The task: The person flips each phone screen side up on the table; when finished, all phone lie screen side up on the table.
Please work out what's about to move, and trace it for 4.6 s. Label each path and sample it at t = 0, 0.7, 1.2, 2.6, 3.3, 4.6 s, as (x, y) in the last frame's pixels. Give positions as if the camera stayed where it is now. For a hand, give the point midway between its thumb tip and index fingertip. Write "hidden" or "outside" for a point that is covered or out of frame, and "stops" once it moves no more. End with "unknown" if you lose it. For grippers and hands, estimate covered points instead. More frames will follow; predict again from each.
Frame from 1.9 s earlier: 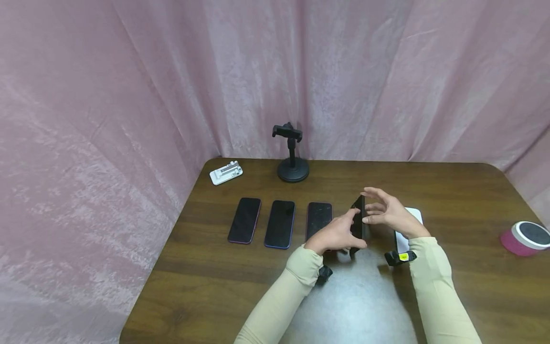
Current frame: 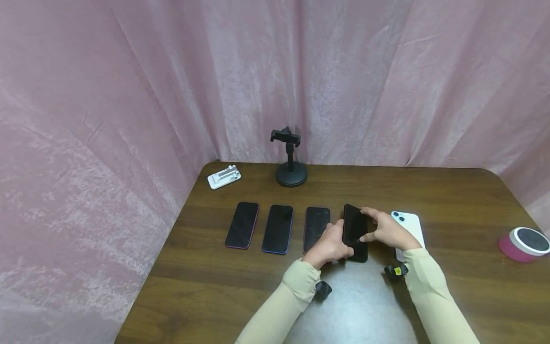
left hand: (346, 240) (349, 237) (352, 237) (382, 235) (401, 247) (403, 252)
right hand: (356, 224) (358, 226) (358, 225) (387, 206) (407, 219) (407, 223)

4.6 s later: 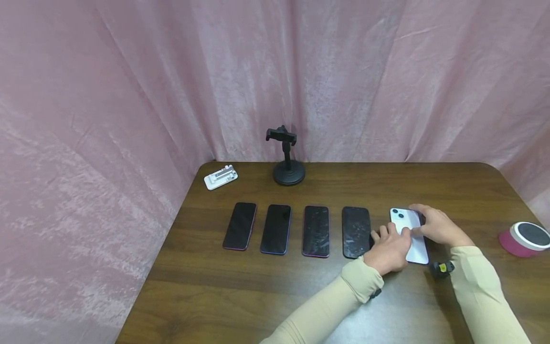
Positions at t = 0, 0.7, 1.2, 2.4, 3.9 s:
white-backed smartphone: (410, 235) (409, 235) (411, 236) (406, 232) (393, 234)
left hand: (403, 250) (403, 248) (404, 248) (413, 238) (385, 239)
right hand: (406, 221) (405, 219) (407, 215) (408, 211) (391, 224)

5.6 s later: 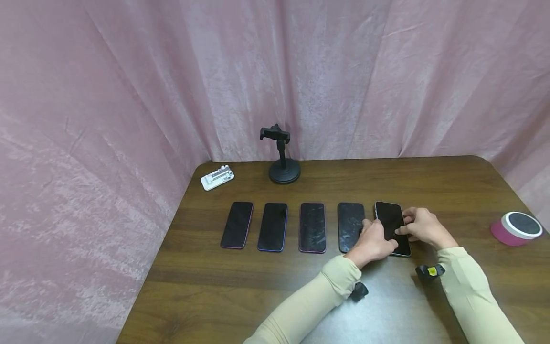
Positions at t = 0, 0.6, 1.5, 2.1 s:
left hand: (384, 236) (390, 236) (395, 238) (366, 222)
right hand: (395, 225) (395, 225) (392, 216) (371, 200)

